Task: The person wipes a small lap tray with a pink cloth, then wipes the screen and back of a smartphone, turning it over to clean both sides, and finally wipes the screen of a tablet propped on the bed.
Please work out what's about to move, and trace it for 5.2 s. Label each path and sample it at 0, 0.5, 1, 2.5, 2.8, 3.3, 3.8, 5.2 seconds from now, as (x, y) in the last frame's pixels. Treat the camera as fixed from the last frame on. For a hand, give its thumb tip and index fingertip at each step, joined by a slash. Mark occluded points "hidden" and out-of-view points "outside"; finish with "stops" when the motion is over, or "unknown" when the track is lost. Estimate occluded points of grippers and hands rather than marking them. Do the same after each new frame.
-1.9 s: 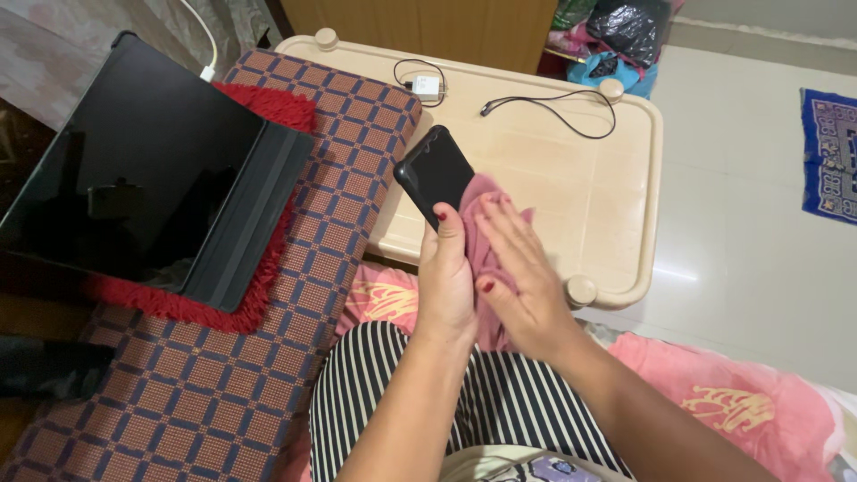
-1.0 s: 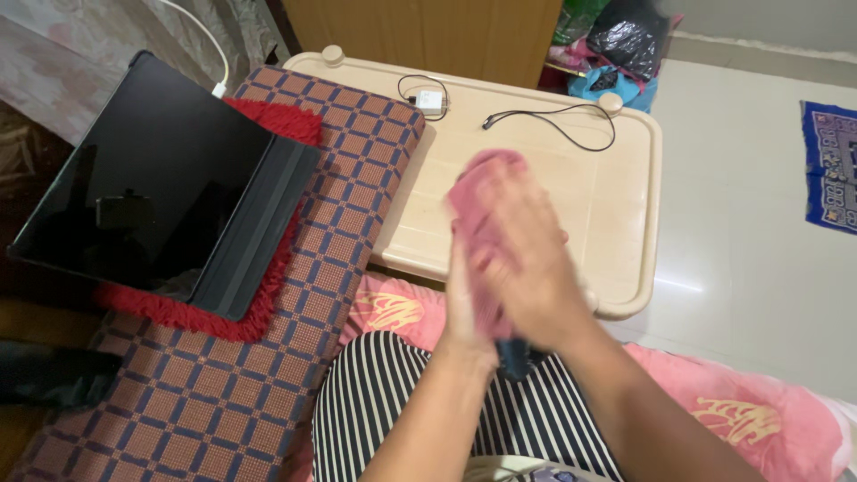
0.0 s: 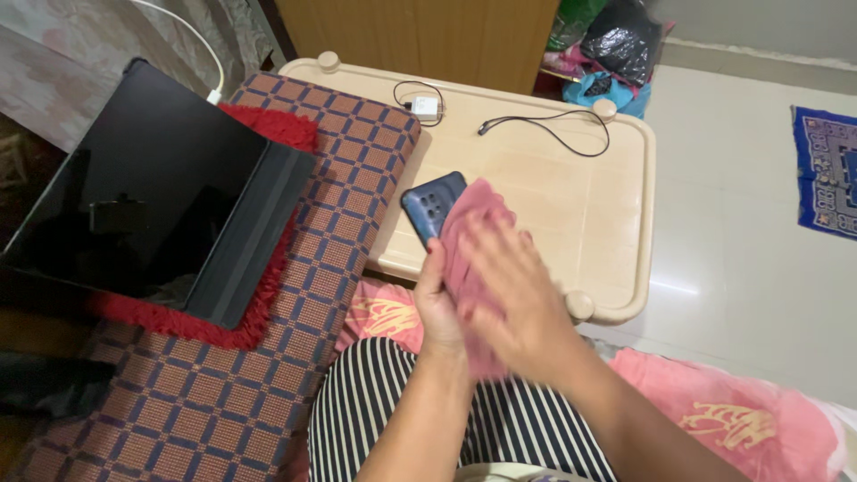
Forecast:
black smartphone: (462, 254) (449, 252) (497, 286) (523, 272) (527, 282) (524, 274) (488, 240) (524, 289)
pink cloth: (474, 254) (492, 301) (522, 244) (559, 233) (576, 268) (574, 272) (541, 303) (552, 213)
left hand: (426, 234)/(475, 196) (407, 240)/(460, 187) (478, 237)/(500, 244) (539, 273)/(510, 244) (545, 270)/(518, 245) (553, 266)/(524, 244) (501, 218)/(475, 195) (444, 222)/(492, 210)
right hand: (467, 307)/(466, 234) (487, 344)/(487, 277) (517, 219)/(528, 172) (586, 199)/(566, 176) (612, 226)/(581, 193) (559, 264)/(609, 207) (541, 268)/(552, 230) (545, 193)/(556, 138)

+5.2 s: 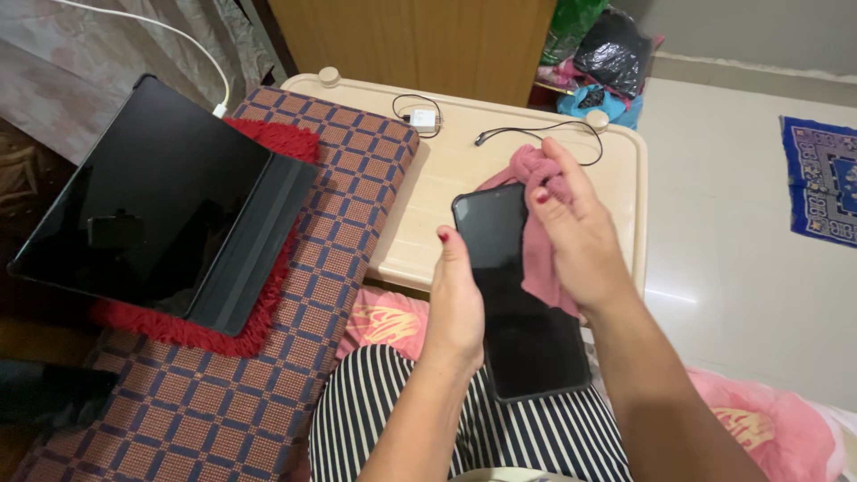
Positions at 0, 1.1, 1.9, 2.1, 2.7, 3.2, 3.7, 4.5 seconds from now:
black smartphone: (516, 295) (451, 248) (438, 261) (464, 269) (505, 311) (459, 279) (454, 230) (476, 225)
pink cloth: (541, 221) (453, 267) (482, 309) (480, 276) (505, 206) (511, 334) (492, 295) (465, 251)
left hand: (438, 230)/(485, 219) (392, 236)/(456, 195) (386, 237)/(428, 201) (424, 251)/(482, 215) (495, 271)/(524, 255) (401, 241)/(438, 221) (413, 255)/(459, 225) (456, 268)/(484, 237)
right hand: (533, 201)/(544, 149) (447, 324)/(443, 252) (496, 342)/(484, 281) (483, 304)/(486, 238) (524, 209)/(511, 176) (506, 294)/(499, 271) (490, 305)/(512, 250) (450, 298)/(450, 226)

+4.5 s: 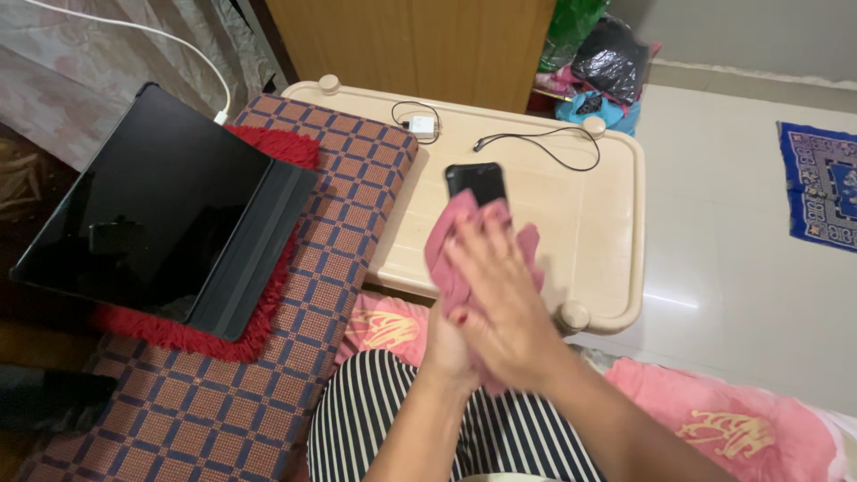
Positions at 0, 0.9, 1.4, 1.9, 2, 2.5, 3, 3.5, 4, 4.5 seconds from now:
black smartphone: (479, 234) (525, 283) (532, 287) (534, 271) (538, 270) (549, 263) (531, 251) (495, 268) (519, 281) (501, 279)
pink cloth: (469, 261) (523, 250) (547, 259) (568, 220) (575, 214) (596, 267) (576, 293) (559, 339) (612, 288) (583, 314)
left hand: (460, 278)/(487, 246) (554, 363)/(539, 280) (530, 347)/(541, 277) (506, 345)/(529, 264) (504, 346)/(534, 259) (499, 305)/(522, 251) (441, 280)/(497, 239) (449, 261)/(484, 247) (392, 261)/(472, 230) (397, 279)/(429, 228)
right hand: (454, 309)/(454, 236) (534, 270)/(518, 247) (529, 270)/(524, 249) (551, 230)/(543, 216) (582, 196)/(569, 189) (641, 190)/(609, 174) (578, 225)/(557, 219) (561, 277)/(545, 259) (586, 246)/(571, 223) (610, 255)/(584, 250)

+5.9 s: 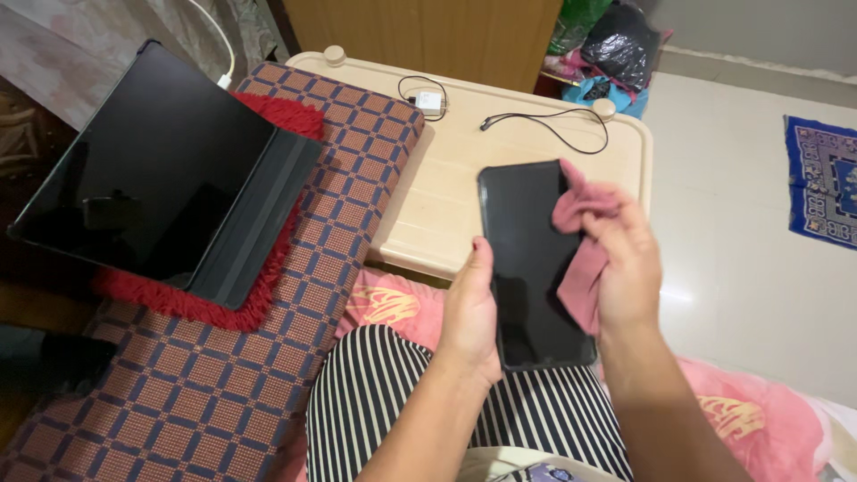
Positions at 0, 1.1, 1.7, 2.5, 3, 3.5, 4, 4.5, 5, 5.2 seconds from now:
black smartphone: (533, 265) (535, 260) (542, 256) (503, 239) (496, 262) (495, 245) (542, 276) (531, 261) (531, 268) (543, 281)
pink cloth: (584, 248) (600, 251) (603, 249) (565, 312) (584, 307) (588, 296) (629, 257) (632, 268) (633, 290) (638, 278)
left hand: (477, 240)/(525, 230) (474, 232)/(511, 217) (486, 226)/(518, 208) (453, 219)/(467, 180) (408, 219)/(466, 200) (370, 238)/(445, 200) (418, 223)/(499, 229) (415, 220)/(486, 218) (418, 225)/(483, 225) (433, 229)/(498, 234)
right hand: (594, 217)/(585, 190) (599, 204)/(584, 168) (620, 176)/(583, 162) (566, 246)/(554, 223) (564, 257)/(546, 232) (599, 239)/(587, 215) (620, 207)/(603, 180) (634, 224)/(622, 201) (632, 228)/(613, 205) (637, 221)/(621, 203)

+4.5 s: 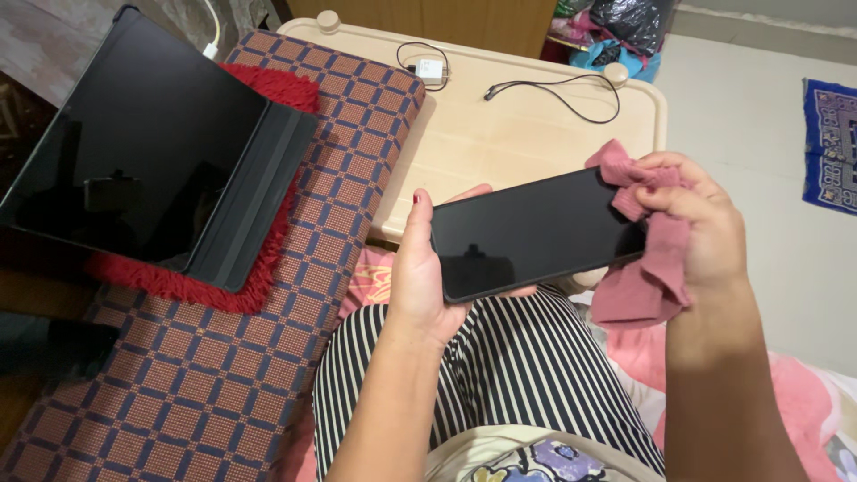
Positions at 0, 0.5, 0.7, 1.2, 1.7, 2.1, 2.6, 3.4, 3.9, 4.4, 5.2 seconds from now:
black smartphone: (541, 234) (541, 242) (553, 256) (588, 220) (582, 234) (576, 236) (534, 196) (475, 196) (517, 215) (507, 204) (461, 203)
pink cloth: (648, 241) (649, 264) (654, 251) (664, 242) (640, 224) (638, 234) (564, 299) (542, 308) (497, 250) (488, 235) (521, 299)
left hand: (417, 193)/(493, 190) (421, 198)/(490, 197) (437, 202)/(505, 207) (467, 226)/(523, 196) (525, 229)/(558, 196) (520, 234)/(547, 204) (485, 211)/(506, 173) (430, 211)/(495, 180) (460, 232)/(497, 201) (467, 226)/(508, 204) (424, 203)/(458, 180)
right hand: (651, 193)/(639, 169) (649, 198)/(628, 174) (655, 190)/(637, 171) (729, 168)/(700, 144) (662, 177)/(665, 144) (680, 167)/(657, 162) (582, 240)/(589, 208) (545, 270)/(551, 254) (516, 322)/(521, 225) (494, 273)/(503, 196) (542, 315)/(537, 265)

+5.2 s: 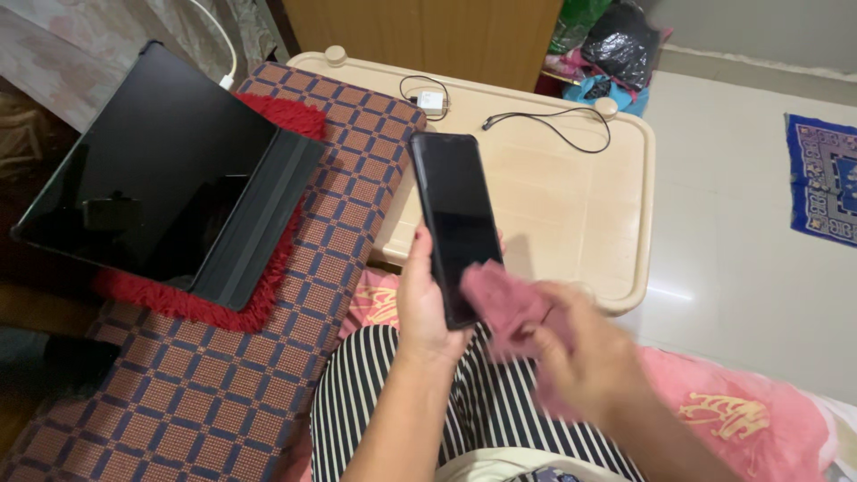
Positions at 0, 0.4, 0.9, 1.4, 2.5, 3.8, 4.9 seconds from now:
black smartphone: (458, 228) (524, 242) (512, 241) (502, 250) (512, 248) (500, 257) (502, 257)
pink cloth: (516, 319) (518, 298) (493, 259) (473, 315) (555, 281) (498, 248) (518, 230)
left hand: (423, 227)/(455, 206) (482, 246)/(517, 224) (471, 245)/(510, 221) (453, 251)/(479, 253) (476, 247)/(507, 210) (455, 244)/(491, 217) (465, 248)/(489, 202)
right hand: (537, 335)/(530, 286) (516, 293)/(519, 263) (489, 299)/(502, 270) (494, 347)/(478, 322) (523, 300)/(557, 274) (503, 288)/(510, 244) (527, 267)/(504, 233)

